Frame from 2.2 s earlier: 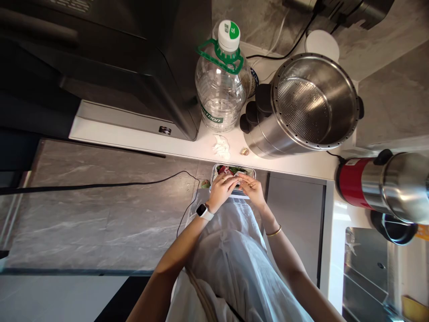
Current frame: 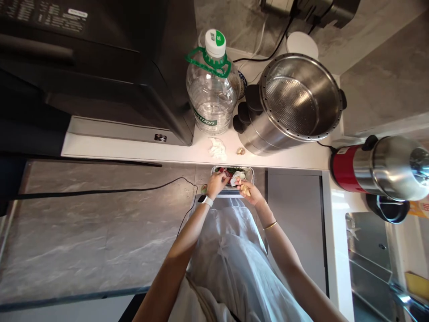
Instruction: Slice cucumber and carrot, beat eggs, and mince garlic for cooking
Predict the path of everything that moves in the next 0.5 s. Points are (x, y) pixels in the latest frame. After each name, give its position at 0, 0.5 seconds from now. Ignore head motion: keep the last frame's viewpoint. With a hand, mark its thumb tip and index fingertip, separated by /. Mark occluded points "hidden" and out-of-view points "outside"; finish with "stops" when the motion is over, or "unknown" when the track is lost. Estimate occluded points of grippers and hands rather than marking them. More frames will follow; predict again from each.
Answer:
right hand: (240, 182)/(238, 180) (249, 183)/(242, 180)

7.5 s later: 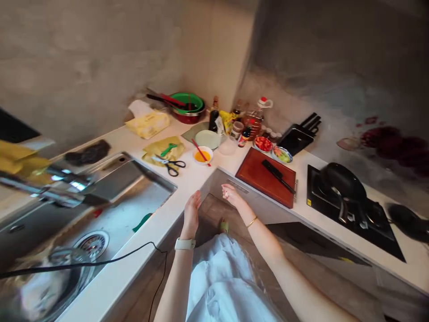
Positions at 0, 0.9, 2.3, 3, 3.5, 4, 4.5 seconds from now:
black cleaver: (276, 174) (281, 161) (279, 167) stops
left hand: (196, 196)/(199, 191) (266, 174)/(264, 170) (271, 179)/(269, 177) (270, 179)/(266, 176) (271, 179)/(270, 177) stops
right hand: (220, 187)/(222, 187) (280, 179)/(277, 172) (280, 184)/(278, 189) (281, 185)/(278, 190) (282, 186)/(280, 191) (282, 187)/(281, 192) (278, 185)/(277, 190)

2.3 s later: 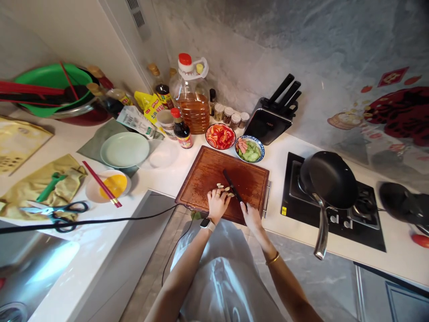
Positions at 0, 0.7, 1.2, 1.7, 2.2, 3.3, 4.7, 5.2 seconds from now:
left hand: (229, 195)/(228, 192) (228, 196)/(223, 191) (230, 196)/(230, 190) (230, 195)/(229, 190) (230, 195)/(230, 191) (229, 195)/(229, 190) (227, 195)/(228, 193) (221, 191)/(223, 185)

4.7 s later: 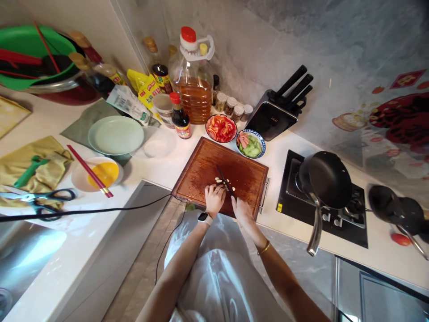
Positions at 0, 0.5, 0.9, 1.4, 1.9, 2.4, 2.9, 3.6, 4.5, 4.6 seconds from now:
black cleaver: (226, 182) (226, 179) (228, 182) (227, 184) (227, 186) (225, 182) (228, 188) (230, 176) (230, 190) (231, 190)
left hand: (225, 190)/(226, 188) (219, 186)/(221, 180) (222, 185)/(224, 181) (225, 190)/(226, 187) (224, 189)/(226, 189) (222, 190)/(224, 187) (224, 190)/(226, 189) (225, 191)/(227, 188) (221, 193)/(223, 191) (220, 194)/(223, 191)

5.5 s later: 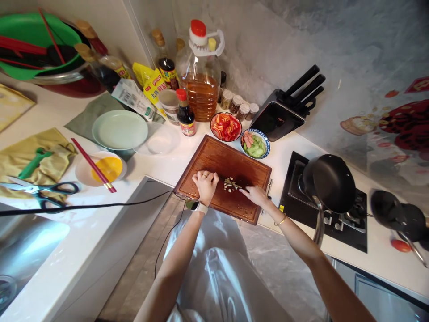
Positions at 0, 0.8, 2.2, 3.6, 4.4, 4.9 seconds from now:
black cleaver: (233, 185) (232, 178) (241, 181) (232, 194) (227, 198) (246, 189)
left hand: (215, 174)/(214, 180) (215, 169)/(215, 175) (236, 194)/(234, 179) (234, 190)/(225, 186) (222, 169)/(224, 170) (224, 180)/(228, 178)
right hand: (240, 190)/(246, 194) (241, 184)/(247, 187) (248, 191)/(248, 203) (237, 204)/(241, 203) (242, 210)/(245, 209) (252, 205)/(247, 213)

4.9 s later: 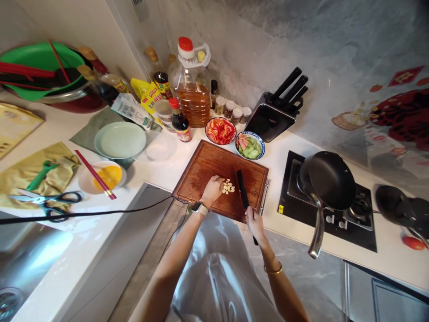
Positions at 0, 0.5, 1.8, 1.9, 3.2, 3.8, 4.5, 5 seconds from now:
black cleaver: (243, 190) (235, 185) (228, 186) (228, 185) (225, 191) (227, 186) (228, 183) (228, 189)
left hand: (220, 182)/(225, 181) (215, 181)/(216, 174) (221, 169)/(220, 169) (220, 168)/(219, 169) (214, 173)/(214, 176) (214, 170)/(213, 176) (214, 170)/(213, 177) (211, 174)/(210, 180)
right hand: (248, 206)/(245, 214) (244, 200)/(244, 206) (237, 199)/(238, 202) (237, 199)/(237, 204) (235, 203)/(236, 205) (238, 195)/(241, 202) (240, 191)/(246, 199) (238, 198)/(241, 203)

